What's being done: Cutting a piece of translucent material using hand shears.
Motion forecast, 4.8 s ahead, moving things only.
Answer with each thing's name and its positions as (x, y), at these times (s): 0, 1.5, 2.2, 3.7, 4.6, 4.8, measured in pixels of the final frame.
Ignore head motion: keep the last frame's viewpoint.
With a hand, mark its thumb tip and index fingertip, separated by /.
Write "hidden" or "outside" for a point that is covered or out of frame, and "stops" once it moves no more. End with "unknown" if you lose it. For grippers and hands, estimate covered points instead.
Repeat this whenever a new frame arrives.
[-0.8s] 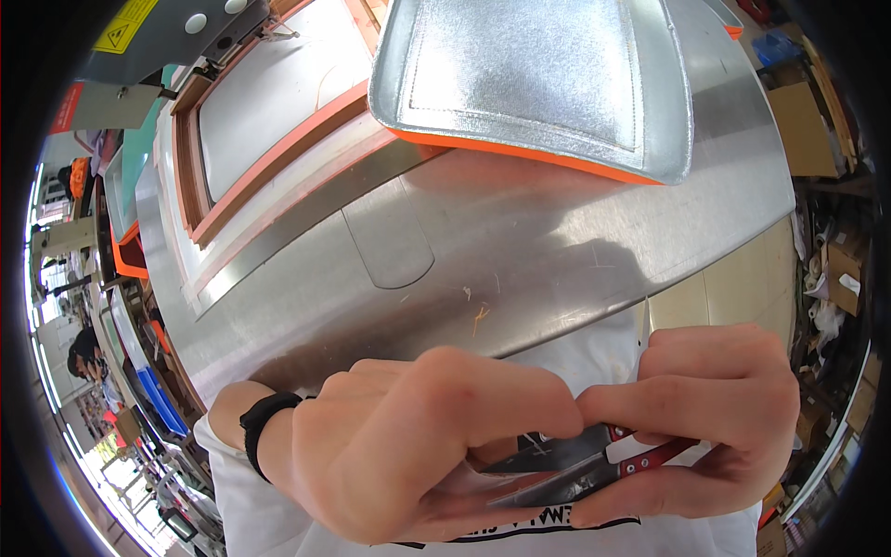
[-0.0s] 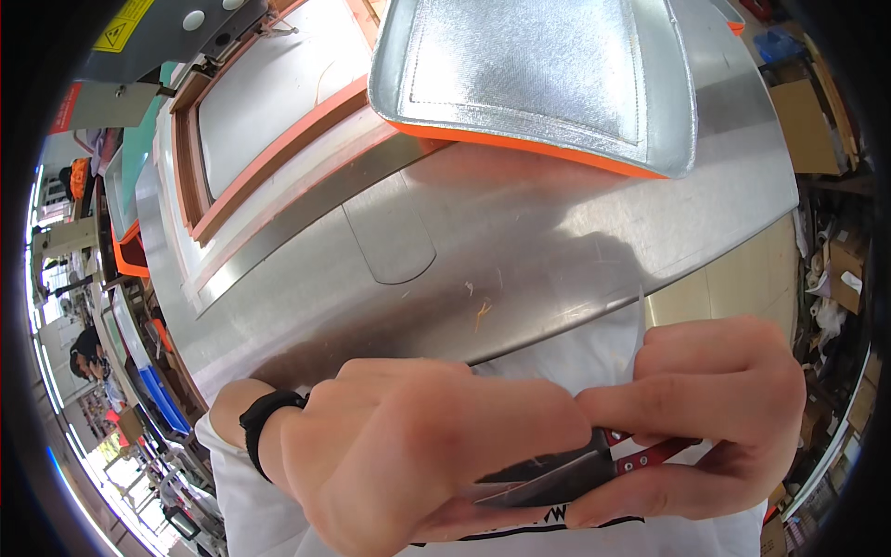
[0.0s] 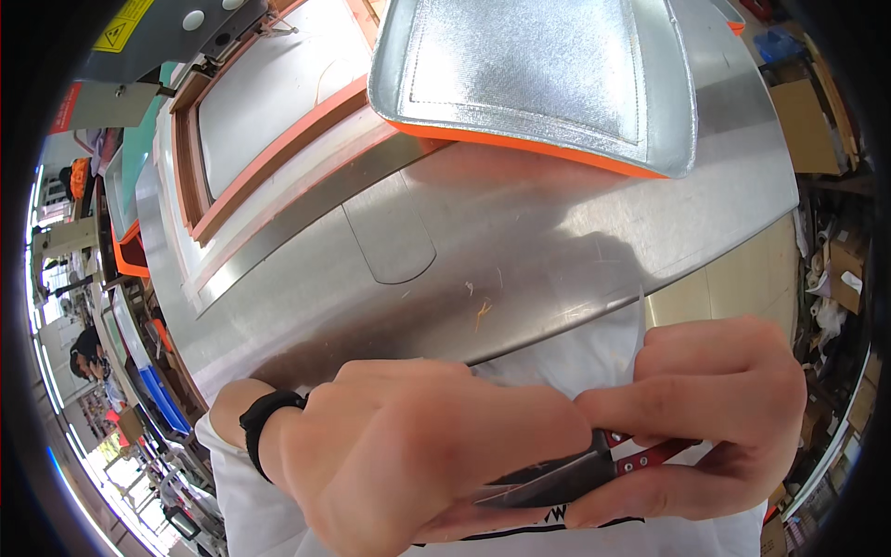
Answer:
red-handled thread snips: (601, 462) (617, 447) (618, 460) (614, 460) (608, 461) (605, 458)
translucent plastic sheet: (599, 362) (588, 386) (587, 387) (583, 384) (578, 380) (577, 378)
left hand: (486, 488)/(451, 413) (509, 500)/(498, 448) (500, 516)/(499, 461) (515, 502)/(476, 459) (513, 504)/(486, 444) (514, 500)/(494, 439)
right hand: (573, 510)/(590, 410) (591, 499)/(622, 401) (585, 508)/(612, 419) (583, 509)/(609, 422) (566, 514)/(595, 425) (562, 512)/(593, 421)

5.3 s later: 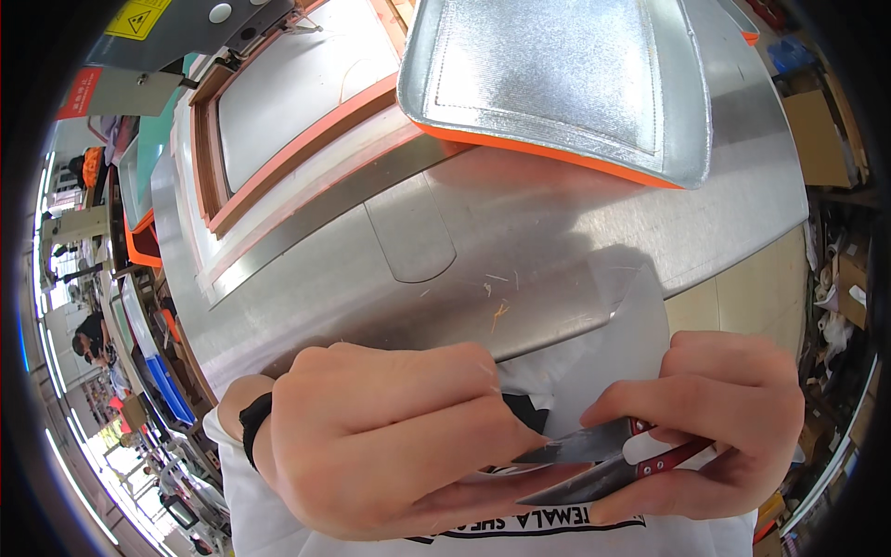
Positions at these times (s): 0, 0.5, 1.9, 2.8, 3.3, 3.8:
left hand: (531, 476)/(505, 432) (541, 488)/(496, 411) (545, 483)/(489, 411) (531, 494)/(493, 416) (515, 500)/(489, 412) (517, 498)/(497, 409)
right hand: (588, 512)/(616, 418) (595, 503)/(622, 415) (565, 509)/(597, 419) (574, 502)/(602, 414) (572, 505)/(603, 419) (568, 508)/(597, 419)

